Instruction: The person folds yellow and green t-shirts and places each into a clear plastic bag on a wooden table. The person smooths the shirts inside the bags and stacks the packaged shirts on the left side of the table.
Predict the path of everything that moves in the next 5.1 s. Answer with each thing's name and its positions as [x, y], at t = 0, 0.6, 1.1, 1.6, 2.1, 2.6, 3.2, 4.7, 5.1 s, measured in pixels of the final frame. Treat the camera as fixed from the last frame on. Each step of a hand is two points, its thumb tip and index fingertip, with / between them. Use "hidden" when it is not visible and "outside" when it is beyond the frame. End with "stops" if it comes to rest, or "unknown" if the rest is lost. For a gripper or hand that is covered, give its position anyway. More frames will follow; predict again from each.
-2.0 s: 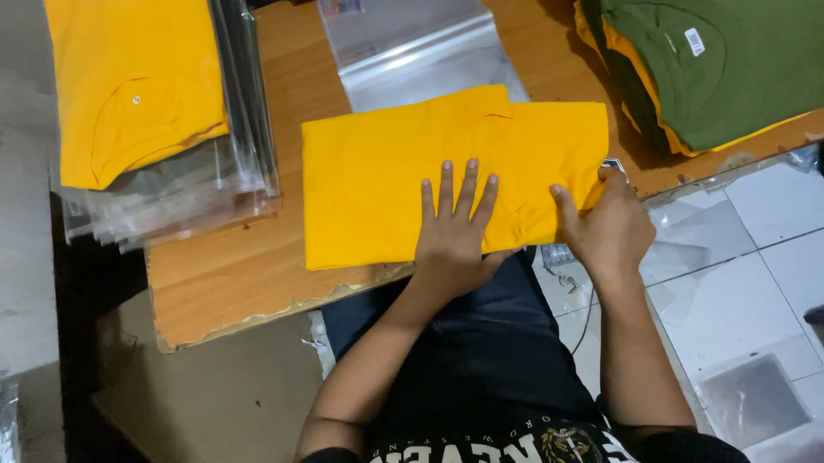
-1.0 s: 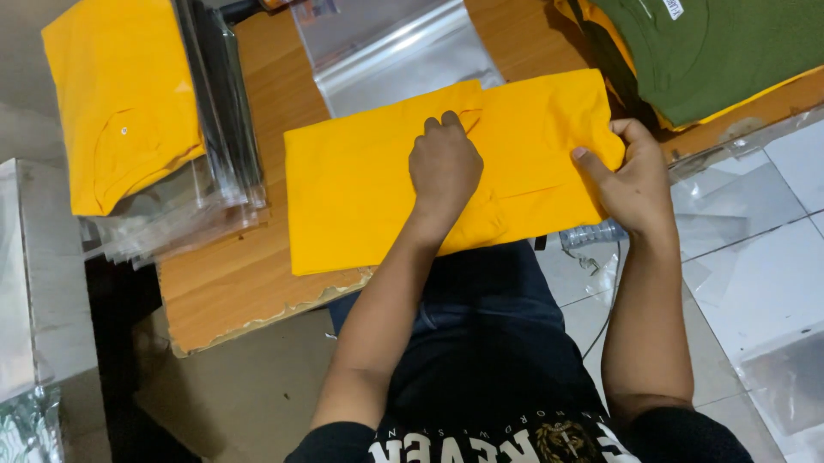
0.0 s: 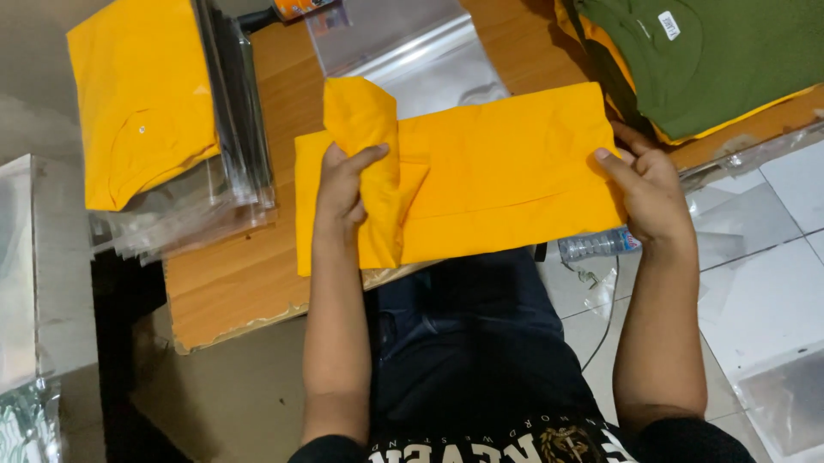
yellow t-shirt: [451, 177] [392, 190] [347, 189] [342, 190] [374, 187] [391, 193] [386, 188] [370, 171] [407, 164]
left hand: [386, 146]/[377, 124] [281, 139]/[287, 133] [275, 145]/[280, 131] [289, 150]/[291, 127] [381, 146]/[368, 82] [358, 194]/[332, 162] [290, 205]/[292, 203] [247, 148]/[248, 134] [344, 142]/[311, 128]
right hand: [597, 153]/[599, 123] [516, 143]/[523, 86] [382, 199]/[365, 147] [388, 184]/[387, 140] [438, 160]/[427, 137] [466, 159]/[492, 113] [438, 90]/[440, 87] [427, 140]/[430, 130] [455, 131]/[458, 124]

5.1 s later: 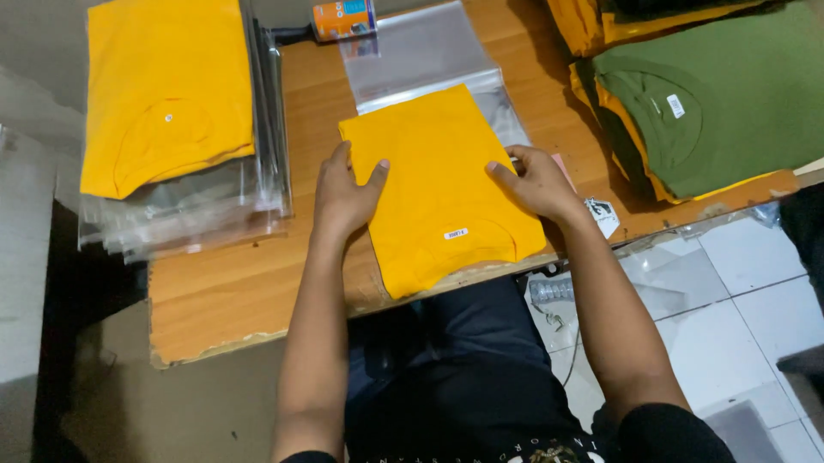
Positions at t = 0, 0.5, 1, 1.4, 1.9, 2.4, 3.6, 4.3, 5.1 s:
yellow t-shirt: [440, 190] [443, 188] [439, 186] [432, 175] [445, 181] [442, 260] [559, 245] [560, 246] [509, 279]
clear plastic bag: [425, 75] [425, 75] [425, 75] [425, 75] [425, 75] [425, 75] [436, 106] [438, 127] [442, 125]
left hand: [390, 160]/[350, 143] [398, 196]/[378, 188] [397, 191]/[374, 157] [441, 187]/[409, 135] [441, 211]/[443, 170] [388, 171]/[383, 155] [437, 191]/[434, 185] [414, 170]/[417, 161] [429, 197]/[428, 161]
right hand: [489, 166]/[489, 160] [493, 167]/[491, 161] [473, 168]/[467, 156] [439, 184]/[426, 133] [457, 222]/[448, 148] [475, 315]/[449, 250] [573, 217]/[553, 200] [574, 216]/[553, 203] [496, 254]/[482, 226]

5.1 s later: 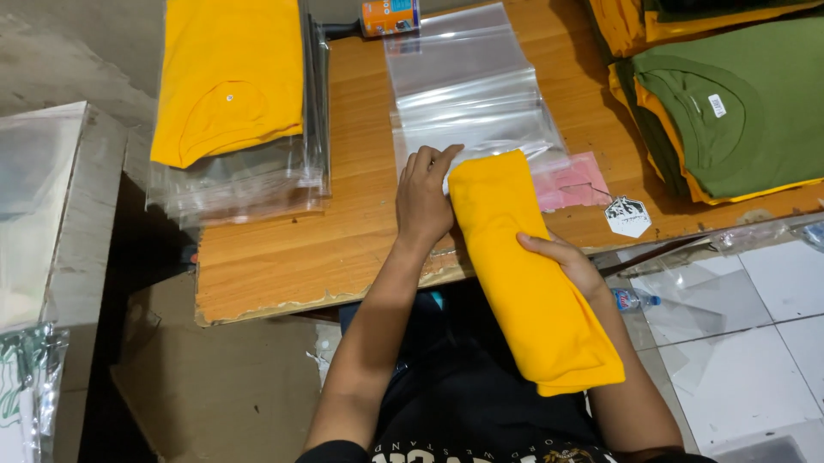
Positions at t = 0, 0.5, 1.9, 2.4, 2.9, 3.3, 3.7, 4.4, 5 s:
yellow t-shirt: [530, 270] [520, 262] [495, 255] [498, 238] [529, 183] [530, 197] [512, 203] [514, 210] [519, 216]
clear plastic bag: [474, 116] [477, 133] [481, 139] [497, 165] [541, 200] [549, 205] [538, 205] [520, 210] [523, 216]
left hand: [457, 188]/[459, 152] [461, 167]/[468, 139] [484, 185]/[447, 157] [497, 233]/[452, 173] [532, 330]/[507, 257] [440, 207]/[447, 205] [454, 157]/[458, 162] [431, 170]/[435, 183] [424, 171]/[430, 183]
right hand: [519, 244]/[507, 218] [510, 231]/[505, 205] [501, 218]/[488, 203] [499, 194]/[488, 180] [529, 139]/[518, 136] [537, 167]/[535, 143] [491, 176]/[491, 136] [481, 263]/[483, 222] [468, 190]/[480, 141]

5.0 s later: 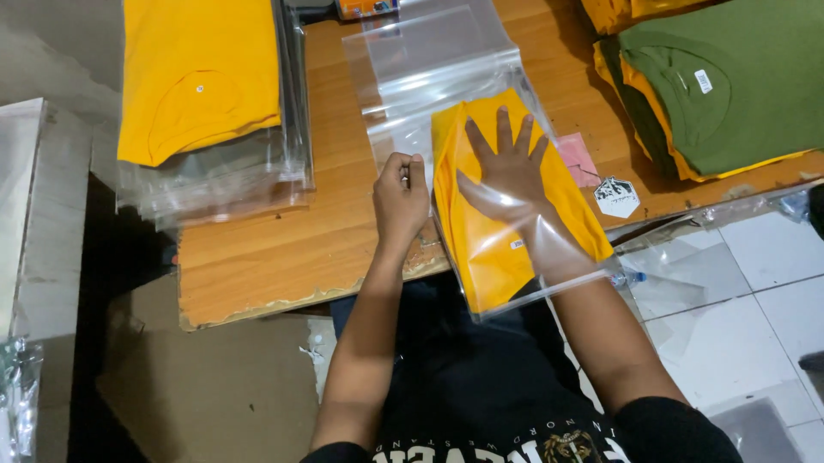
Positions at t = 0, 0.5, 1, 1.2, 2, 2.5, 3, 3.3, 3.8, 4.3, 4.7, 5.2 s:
yellow t-shirt: [514, 199] [517, 195] [521, 191] [520, 190] [514, 191] [506, 193] [503, 194] [500, 192] [469, 187] [457, 184] [452, 194] [523, 162]
clear plastic bag: [518, 199] [520, 196] [523, 193] [523, 193] [515, 192] [507, 194] [504, 194] [501, 192] [468, 185] [457, 181] [451, 187] [523, 140]
left hand: [416, 157]/[422, 169] [415, 159]/[419, 172] [417, 156]/[417, 165] [416, 166]/[414, 164] [419, 163]/[404, 154] [413, 163]/[394, 142] [413, 166]/[398, 142] [410, 164]/[397, 139] [383, 148]/[369, 119] [388, 281]/[403, 267] [389, 284]/[400, 280] [325, 135]/[281, 109]
right hand: [461, 175]/[471, 123] [459, 171]/[462, 144] [456, 172]/[439, 141] [448, 168]/[438, 135] [436, 171]/[438, 131] [442, 193]/[482, 136] [465, 248]/[534, 184] [449, 252]/[521, 167] [454, 310]/[481, 214] [565, 239]/[552, 214] [545, 239]/[539, 235] [743, 135]/[763, 127]

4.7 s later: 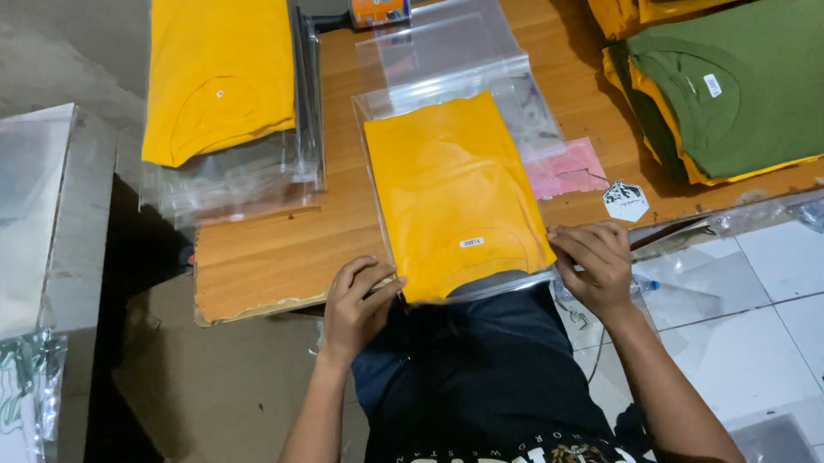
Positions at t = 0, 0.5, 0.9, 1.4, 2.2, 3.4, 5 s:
yellow t-shirt: [458, 197] [523, 163] [508, 199] [473, 212] [469, 228] [213, 52] [220, 51]
clear plastic bag: [457, 190] [523, 142] [511, 170] [475, 229] [476, 256] [220, 78] [226, 78]
green t-shirt: [743, 87] [743, 87] [743, 87] [743, 87] [743, 87] [743, 87] [761, 100]
left hand: [395, 284]/[406, 280] [333, 131]/[293, 107] [307, 36]/outside [389, 299]/[392, 304] [418, 255]/[402, 218] outside outside
right hand: [550, 241]/[544, 237] [738, 135]/[757, 126] [801, 35]/outside [611, 287]/[591, 280] [529, 254]/[520, 234] [346, 146]/[336, 105] outside

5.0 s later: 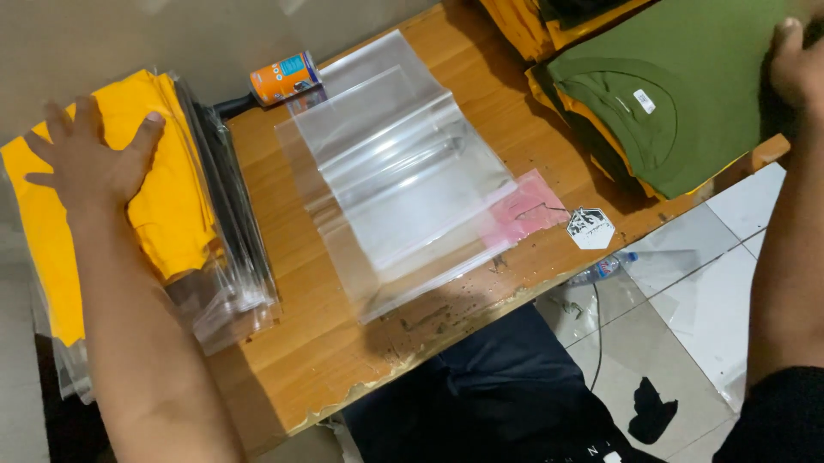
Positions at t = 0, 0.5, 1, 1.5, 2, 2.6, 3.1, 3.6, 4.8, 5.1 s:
green t-shirt: [689, 80] [678, 79] [686, 107] [476, 227] [470, 232] [472, 228] [461, 221] [462, 218] [481, 281] [502, 301]
left hand: [149, 116]/[76, 97] [362, 200]/[338, 170] [575, 216]/[514, 121] [438, 261]/[433, 240] [413, 246]/[418, 236] [433, 243]/[422, 226] [426, 236]/[396, 199] [478, 233]/[445, 179] [428, 201]/[418, 189] [480, 217]/[463, 200]
right hand: [792, 17]/[803, 19] [761, 26]/[805, 2] [760, 81]/[769, 42] [484, 131]/[476, 106] [532, 252]/[557, 222] [563, 241]/[552, 220] [526, 234]/[521, 186] [499, 248]/[476, 184] [539, 337]/[499, 256] [505, 283]/[492, 242]

